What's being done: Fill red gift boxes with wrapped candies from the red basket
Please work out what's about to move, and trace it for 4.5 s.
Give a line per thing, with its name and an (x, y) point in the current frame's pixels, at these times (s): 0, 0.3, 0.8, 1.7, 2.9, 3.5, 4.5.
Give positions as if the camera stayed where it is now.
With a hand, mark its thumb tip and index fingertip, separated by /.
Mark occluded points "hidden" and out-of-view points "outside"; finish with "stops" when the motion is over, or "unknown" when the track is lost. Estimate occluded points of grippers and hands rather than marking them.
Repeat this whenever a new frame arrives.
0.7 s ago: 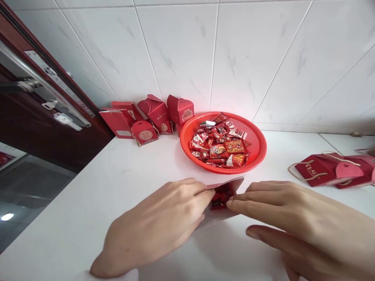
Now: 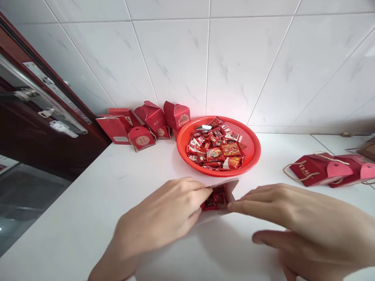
red floral gift box with gold characters: (217, 202) (217, 202) (205, 181) (213, 176) (212, 180) (220, 194) (217, 181)
left hand: (199, 199)/(211, 203) (203, 198)/(221, 201) (184, 155)/(191, 151) (197, 149)/(190, 119) (199, 149)/(199, 146) (201, 155)/(199, 145) (206, 147)/(204, 157)
right hand: (254, 229)/(231, 218) (248, 218)/(227, 202) (220, 170)/(212, 136) (226, 145)/(232, 153) (226, 147)/(219, 147) (231, 159)/(226, 146) (232, 151)/(226, 156)

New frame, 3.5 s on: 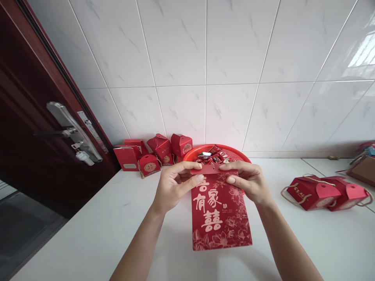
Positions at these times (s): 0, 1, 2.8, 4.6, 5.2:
red floral gift box with gold characters: (220, 208) (218, 198) hidden (322, 190) (322, 190)
plain red gift box with window: (126, 158) (126, 158) (126, 158) (113, 155) (198, 221)
left hand: (204, 177)/(202, 169) (207, 170)/(206, 178) (112, 152)/(108, 148) (120, 141)/(103, 150) (201, 215)/(204, 221)
right hand: (225, 179)/(221, 169) (226, 173)/(223, 178) unknown

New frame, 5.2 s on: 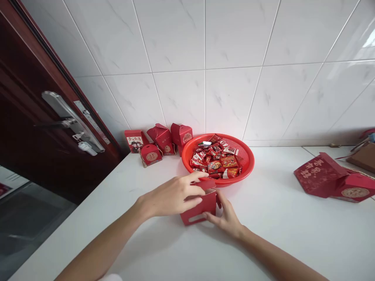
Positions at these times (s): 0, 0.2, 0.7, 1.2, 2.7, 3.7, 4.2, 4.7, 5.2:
plain red gift box with window: (199, 205) (202, 200) (199, 201) (205, 213) (208, 202) stops
left hand: (201, 198)/(204, 203) (202, 190)/(211, 184) (202, 189)/(204, 176) (198, 204)/(207, 184) (194, 170)/(200, 164) (205, 160)/(204, 149) (209, 154)/(211, 148) (211, 150)/(212, 152) (214, 150)/(214, 145)
right hand: (203, 212)/(206, 191) (206, 205)/(211, 192) (219, 201)/(218, 189) (223, 216)/(216, 213) (233, 165)/(228, 161) (228, 157)/(226, 154) (232, 151)/(230, 149) (231, 152)/(229, 150) (229, 149)/(226, 145)

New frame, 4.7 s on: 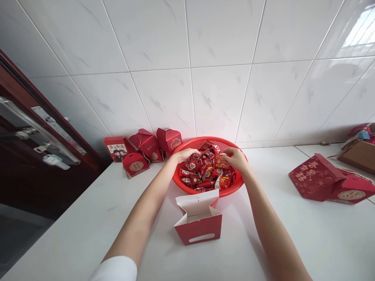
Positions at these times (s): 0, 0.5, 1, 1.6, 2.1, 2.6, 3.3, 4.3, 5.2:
left hand: (203, 156)/(204, 157) (205, 156)/(206, 150) (206, 160)/(211, 149) (205, 155)/(209, 151) (196, 162)/(193, 165) (197, 172)/(196, 170) (207, 161)/(207, 158) (211, 157)/(211, 157) (206, 170)/(211, 162)
right hand: (224, 157)/(221, 155) (221, 154)/(218, 150) (209, 165)/(201, 157) (220, 156)/(217, 156) (223, 156)/(217, 152) (219, 150)/(219, 150) (220, 154)/(218, 154) (219, 162)/(219, 160) (217, 171)/(211, 166)

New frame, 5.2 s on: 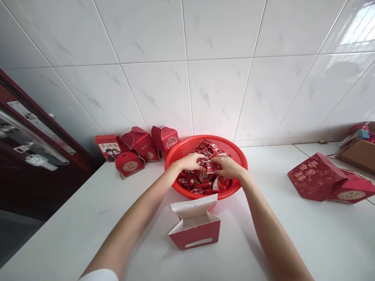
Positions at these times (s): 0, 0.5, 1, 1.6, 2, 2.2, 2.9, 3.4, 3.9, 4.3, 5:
red candy packet with white edges: (213, 165) (214, 157) (215, 146) (211, 150) (213, 148) (214, 148) (217, 153) (217, 149) (213, 149) stops
small bunch of red and white wrapped candies: hidden hidden hidden hidden hidden hidden (194, 156) (197, 148) (195, 151) stops
left hand: (204, 170)/(209, 161) (213, 160)/(208, 166) (213, 153)/(203, 161) (210, 151)/(204, 156) (209, 147)/(203, 154) (205, 145)/(208, 149) (200, 176)/(199, 170) (202, 147)/(200, 138) (204, 151)/(202, 146) stops
right hand: (215, 171)/(209, 165) (212, 160)/(210, 159) (212, 151)/(211, 149) (210, 156)/(212, 151) (212, 153)/(213, 149) (213, 153)/(215, 151) (217, 157)/(218, 155) (218, 151)/(218, 147) (212, 152)/(211, 148) (207, 154)/(209, 152) (207, 156)/(208, 151)

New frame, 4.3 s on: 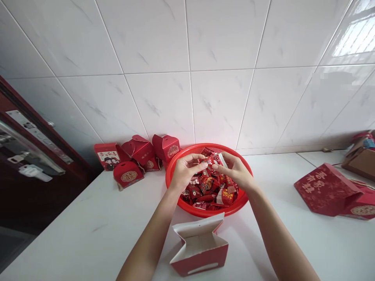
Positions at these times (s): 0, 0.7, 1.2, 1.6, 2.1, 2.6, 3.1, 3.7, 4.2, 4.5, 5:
left hand: (210, 165)/(205, 159) (208, 165)/(205, 159) (207, 165)/(204, 161) (208, 163)/(205, 163) (198, 154)/(193, 156) (197, 154)/(192, 154) (195, 153)/(190, 155) (194, 152)/(190, 154) (198, 155)/(193, 157) (202, 157)/(198, 159) (204, 159)/(203, 160)
right hand: (212, 166)/(213, 163) (212, 168)/(212, 162) (214, 163)/(212, 162) (214, 164)/(214, 162) (215, 164)/(211, 156) (215, 163)/(216, 159) (214, 167)/(221, 167) (210, 168)/(212, 160) (210, 165)/(210, 161) (213, 161)/(212, 159) (210, 161)/(211, 165)

